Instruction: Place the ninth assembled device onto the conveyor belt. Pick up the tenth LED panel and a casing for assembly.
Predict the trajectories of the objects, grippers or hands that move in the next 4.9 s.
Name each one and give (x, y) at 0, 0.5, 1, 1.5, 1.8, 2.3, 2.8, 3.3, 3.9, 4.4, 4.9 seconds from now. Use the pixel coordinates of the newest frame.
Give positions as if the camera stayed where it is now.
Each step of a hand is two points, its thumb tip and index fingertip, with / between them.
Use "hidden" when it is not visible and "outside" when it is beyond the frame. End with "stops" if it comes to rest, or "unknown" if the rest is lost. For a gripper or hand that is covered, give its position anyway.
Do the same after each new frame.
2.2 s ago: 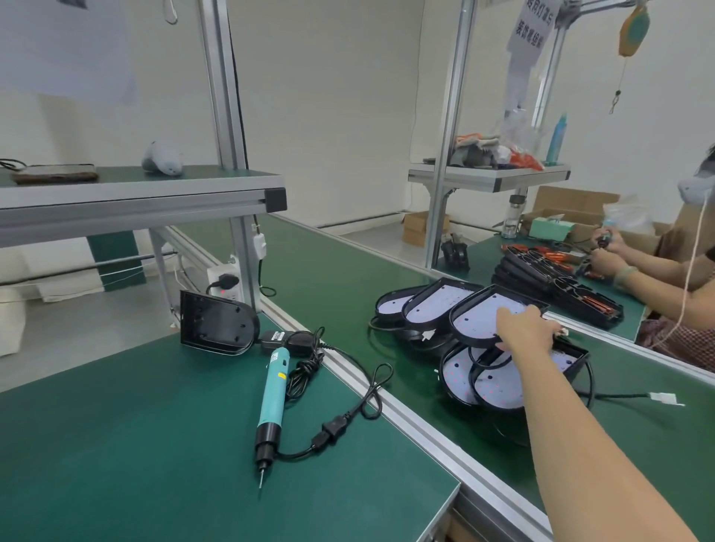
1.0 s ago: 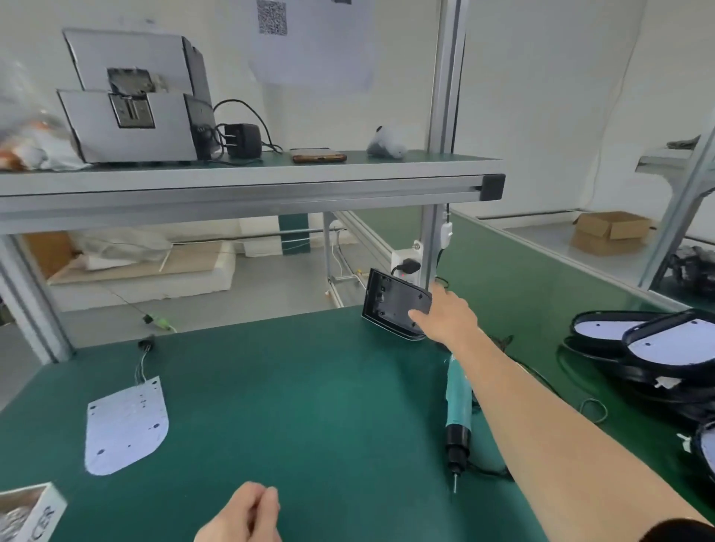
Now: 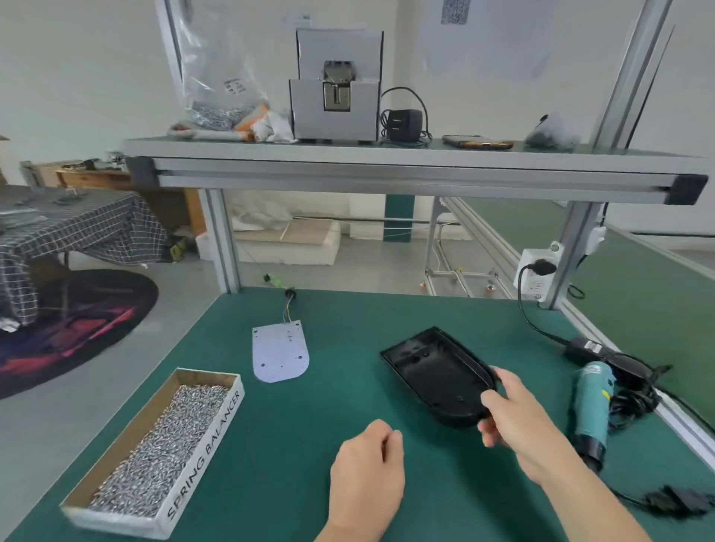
black plastic casing: (441, 374) (423, 402) (426, 397) (428, 394) (430, 396) (428, 426) (470, 509) (470, 509) (470, 509) (470, 451) (446, 436)
white LED panel with black cable: (279, 351) (279, 351) (279, 351) (286, 356) (286, 351) (345, 331) (426, 446) (406, 451) (374, 326) (419, 442) (386, 438)
left hand: (390, 428)/(386, 453) (368, 416)/(364, 447) (282, 338)/(249, 340) (304, 348)/(257, 343) (281, 328)/(248, 336) (338, 311)/(343, 302) (391, 393)/(402, 333) (370, 377)/(405, 335) (350, 311)/(368, 291) (399, 416)/(410, 412) (360, 399)/(388, 401)
right hand: (490, 398)/(481, 368) (449, 427)/(458, 407) (438, 430)/(443, 409) (437, 430)/(441, 406) (436, 427)/(442, 406) (453, 440)/(439, 424) (503, 396)/(553, 391) (524, 320)/(531, 281) (479, 307)/(477, 317) (495, 290)/(483, 303) (529, 270)/(513, 278)

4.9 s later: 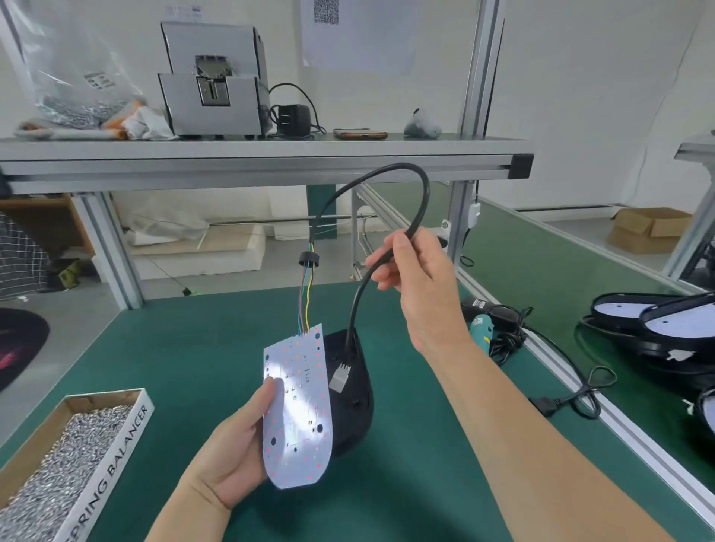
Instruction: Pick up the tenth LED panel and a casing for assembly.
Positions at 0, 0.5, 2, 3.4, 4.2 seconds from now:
black plastic casing: (347, 393) (341, 404) (351, 405) (356, 421) (335, 401)
white LED panel with black cable: (297, 409) (288, 420) (293, 423) (295, 434) (271, 419)
left hand: (274, 382)/(304, 380) (268, 384)/(305, 387) (275, 378)/(313, 380) (289, 386)/(316, 389) (250, 374)/(288, 374)
right hand: (399, 238)/(386, 247) (383, 227)/(369, 235) (393, 227)/(377, 235) (375, 223)/(366, 236) (375, 211)/(364, 220)

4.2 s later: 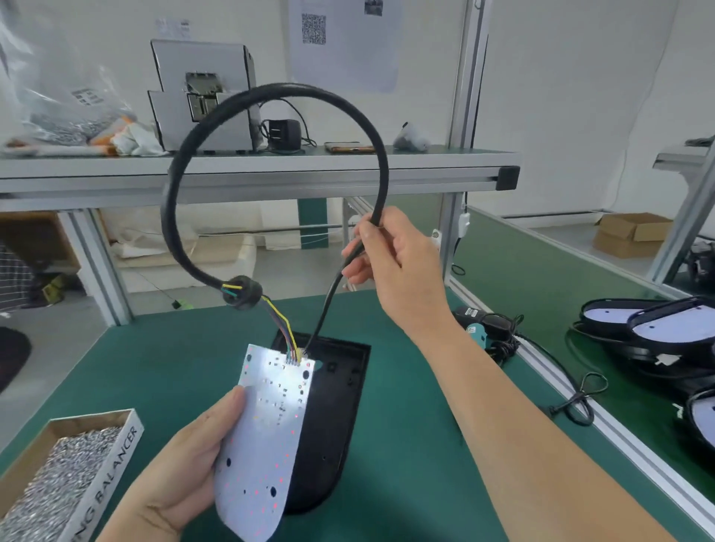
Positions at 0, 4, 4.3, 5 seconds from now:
white LED panel with black cable: (265, 438) hidden (292, 444) (299, 451)
right hand: (367, 226)/(355, 235) (341, 320)/(299, 302) (332, 330)/(304, 307) (310, 356)/(290, 353)

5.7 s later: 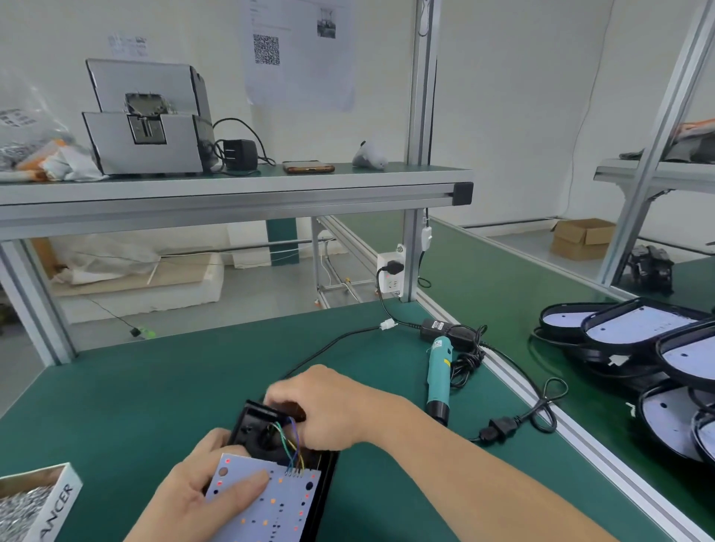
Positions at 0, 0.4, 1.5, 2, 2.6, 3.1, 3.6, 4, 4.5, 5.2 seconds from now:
black plastic casing: (279, 469) (281, 462) (279, 461) (282, 464) (257, 467) (266, 465) (267, 464) (258, 470) (265, 470) (248, 471)
white LED panel with black cable: (259, 508) (258, 499) (251, 504) (250, 502) (244, 490) (261, 451) (262, 461) (258, 473) (265, 472) (252, 470)
left hand: (260, 488)/(265, 487) (261, 476)/(259, 479) (274, 455)/(274, 454) (272, 450)/(257, 462) (239, 416)/(253, 426) (227, 403)/(259, 393) (226, 393)/(213, 375) (185, 396)/(212, 377) (200, 454)/(216, 422) (212, 413)/(220, 382)
right hand: (288, 418)/(276, 410) (282, 412)/(271, 405) (279, 393)/(268, 392) (287, 419)/(274, 411) (269, 427)/(288, 409) (290, 370)/(301, 386) (288, 376)/(288, 394) (282, 399)/(296, 410) (293, 397)/(308, 405) (299, 416)/(285, 432)

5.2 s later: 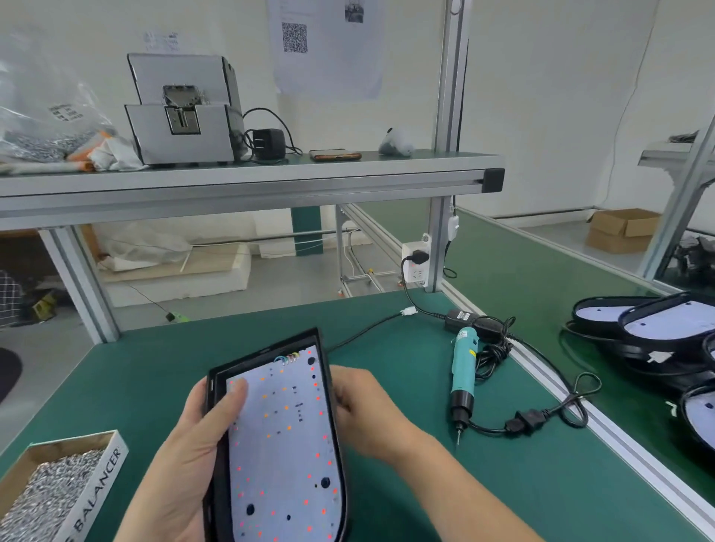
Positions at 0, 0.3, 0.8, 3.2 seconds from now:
black plastic casing: (277, 445) (279, 447) (295, 460) (233, 465)
white LED panel with black cable: (281, 445) (282, 450) (294, 462) hidden
left hand: (245, 389)/(251, 361) (257, 395)/(249, 365) (276, 393)/(264, 368) (194, 429)/(212, 403)
right hand: (324, 397)/(312, 411) (329, 374)/(316, 383) (319, 387)/(313, 372) (247, 411)/(257, 418)

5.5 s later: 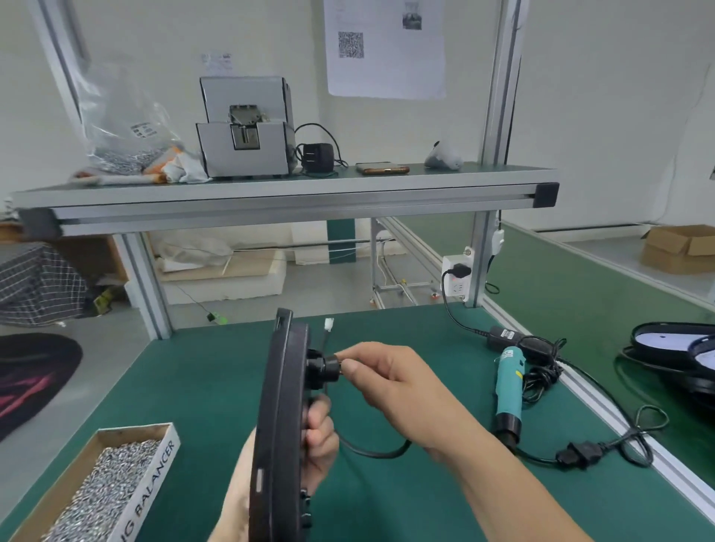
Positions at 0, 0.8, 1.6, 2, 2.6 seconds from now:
black plastic casing: hidden hidden (338, 460) (365, 464) (376, 465)
white LED panel with black cable: hidden hidden (342, 462) (365, 464) (375, 466)
right hand: (345, 363)/(331, 374) (340, 384)/(328, 364) (359, 373)/(335, 404) (374, 415)/(359, 398) (375, 415)/(368, 407)

